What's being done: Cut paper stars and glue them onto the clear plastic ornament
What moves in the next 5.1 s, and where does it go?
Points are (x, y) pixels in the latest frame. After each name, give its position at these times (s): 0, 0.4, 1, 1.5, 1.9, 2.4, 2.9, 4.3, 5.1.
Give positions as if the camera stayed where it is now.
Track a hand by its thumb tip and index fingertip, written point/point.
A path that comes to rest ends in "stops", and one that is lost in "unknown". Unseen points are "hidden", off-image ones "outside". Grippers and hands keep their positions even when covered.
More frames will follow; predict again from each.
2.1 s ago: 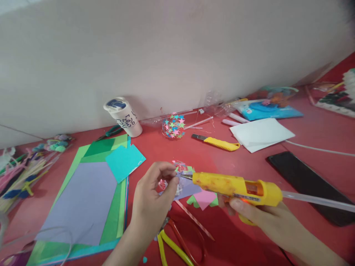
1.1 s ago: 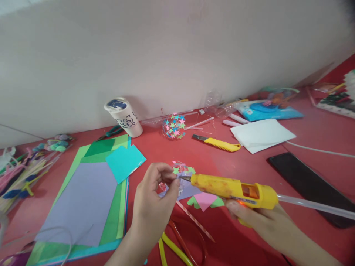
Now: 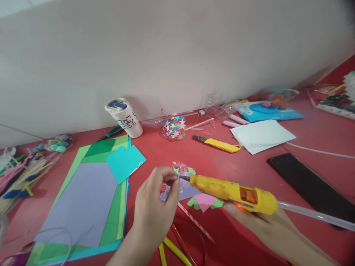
yellow hot glue gun: (239, 194) (227, 166) (215, 165) stops
small purple paper star: (178, 176) (164, 169) hidden hidden hidden hidden (229, 211) hidden hidden
clear plastic ornament with paper stars: (179, 177) (179, 177) (179, 177) (179, 177) (184, 182) (185, 180) (187, 176) (186, 175) (183, 175)
left hand: (174, 180)/(176, 180) (162, 169)/(155, 167) (179, 191)/(173, 179) (168, 179)/(169, 174) (167, 186)/(170, 182) (176, 192)/(175, 185) (179, 196)/(182, 186) (183, 186)/(190, 188) (186, 195)/(190, 208)
right hand: (220, 204)/(210, 202) (219, 174)/(218, 178) (200, 184)/(195, 182) (197, 178)/(197, 186) (199, 213)/(198, 219) (216, 212)/(208, 220) (228, 204)/(229, 211) (205, 200)/(206, 206) (204, 201)/(201, 204)

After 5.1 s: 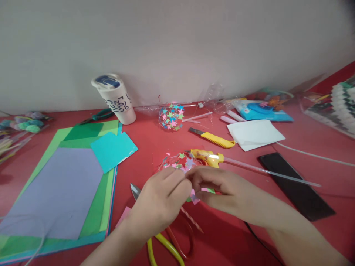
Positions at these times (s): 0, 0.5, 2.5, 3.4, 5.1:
clear plastic ornament with paper stars: (179, 166) (176, 168) (167, 148) (181, 160) (182, 160)
left hand: (181, 187)/(184, 201) (166, 172)/(166, 173) (176, 169)/(171, 170) (183, 183)/(177, 178) (182, 182)/(178, 187)
right hand: (199, 193)/(197, 197) (198, 192)/(202, 196) (213, 190)/(220, 202) (207, 193)/(210, 200) (204, 201)/(199, 197)

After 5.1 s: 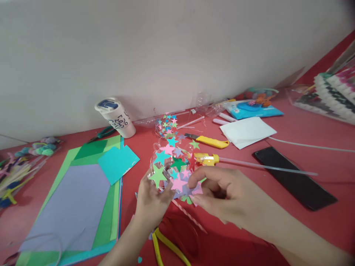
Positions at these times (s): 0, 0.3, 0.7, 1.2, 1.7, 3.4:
clear plastic ornament with paper stars: (175, 166) (178, 168) (177, 167) (176, 165) (175, 163) (166, 163)
left hand: (177, 185)/(172, 189) (175, 183)/(173, 173) (176, 188)/(176, 182) (177, 186)/(171, 173) (172, 185)/(164, 183) (176, 174)/(168, 166)
right hand: (195, 198)/(189, 196) (196, 196)/(197, 199) (196, 196)/(196, 202) (197, 191)/(192, 192) (198, 189)/(190, 183) (185, 195)/(171, 180)

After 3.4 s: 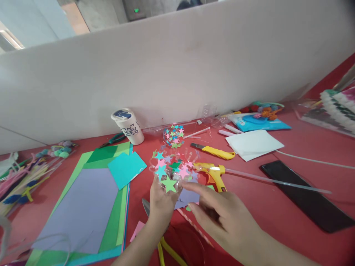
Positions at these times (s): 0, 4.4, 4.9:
clear plastic ornament with paper stars: (174, 170) (185, 192) (186, 192)
left hand: (183, 181)/(176, 174) (180, 202)/(176, 188) unknown
right hand: (192, 202)/(179, 187) (206, 196)/(186, 163) (201, 192)/(188, 157)

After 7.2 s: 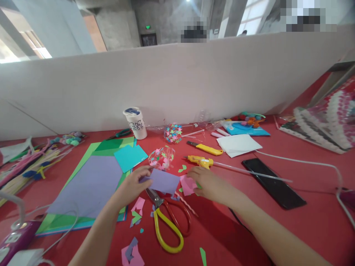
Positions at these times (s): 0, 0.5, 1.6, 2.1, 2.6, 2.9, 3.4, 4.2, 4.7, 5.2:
small purple paper piece: (162, 182) (154, 183) (160, 168) stops
pink paper square: (188, 185) (190, 184) (184, 181) (184, 185) (184, 184) (184, 184) (184, 185) (176, 182) stops
pink pencil: (186, 202) (186, 202) (186, 202) (187, 199) (191, 176) (210, 165) (201, 181) (209, 180) (208, 188) (207, 186)
left hand: (151, 181)/(149, 183) (145, 183)/(144, 183) (164, 187)/(168, 185) (170, 192)/(173, 196) (164, 186)/(166, 190) (180, 188)/(179, 181) (179, 197)/(182, 189) (197, 230)/(189, 205) (201, 231)/(190, 205) (204, 231)/(187, 202)
right hand: (196, 186)/(186, 179) (186, 180)/(184, 175) (186, 174)/(184, 170) (186, 180)/(185, 173) (187, 183)/(187, 182) (195, 167)/(196, 172) (187, 176)/(183, 176) (185, 183)/(186, 184) (185, 189)/(184, 190) (185, 186)/(184, 188)

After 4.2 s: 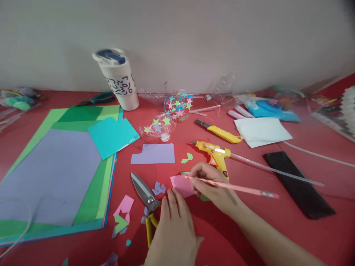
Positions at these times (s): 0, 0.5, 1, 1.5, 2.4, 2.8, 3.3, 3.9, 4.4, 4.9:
pink pencil: (232, 187) (227, 198) (225, 192) (215, 198) (205, 183) (203, 180) (172, 143) (183, 144) (196, 171) (173, 245)
left hand: (197, 233)/(189, 201) (202, 234)/(191, 202) (207, 236)/(188, 200) (196, 226)/(178, 195) (197, 228)/(181, 196) (197, 224)/(182, 194) (180, 206)/(182, 193) (187, 208)/(183, 194) (171, 200)/(171, 190) (156, 182)/(158, 176)
right hand: (191, 181)/(192, 183) (189, 188)/(189, 190) (188, 183)/(187, 186) (208, 184)/(199, 178) (208, 174)/(200, 170) (196, 162)/(193, 161) (165, 135)/(169, 129) (169, 133)/(170, 126) (185, 155)/(186, 150) (176, 239)/(163, 227)

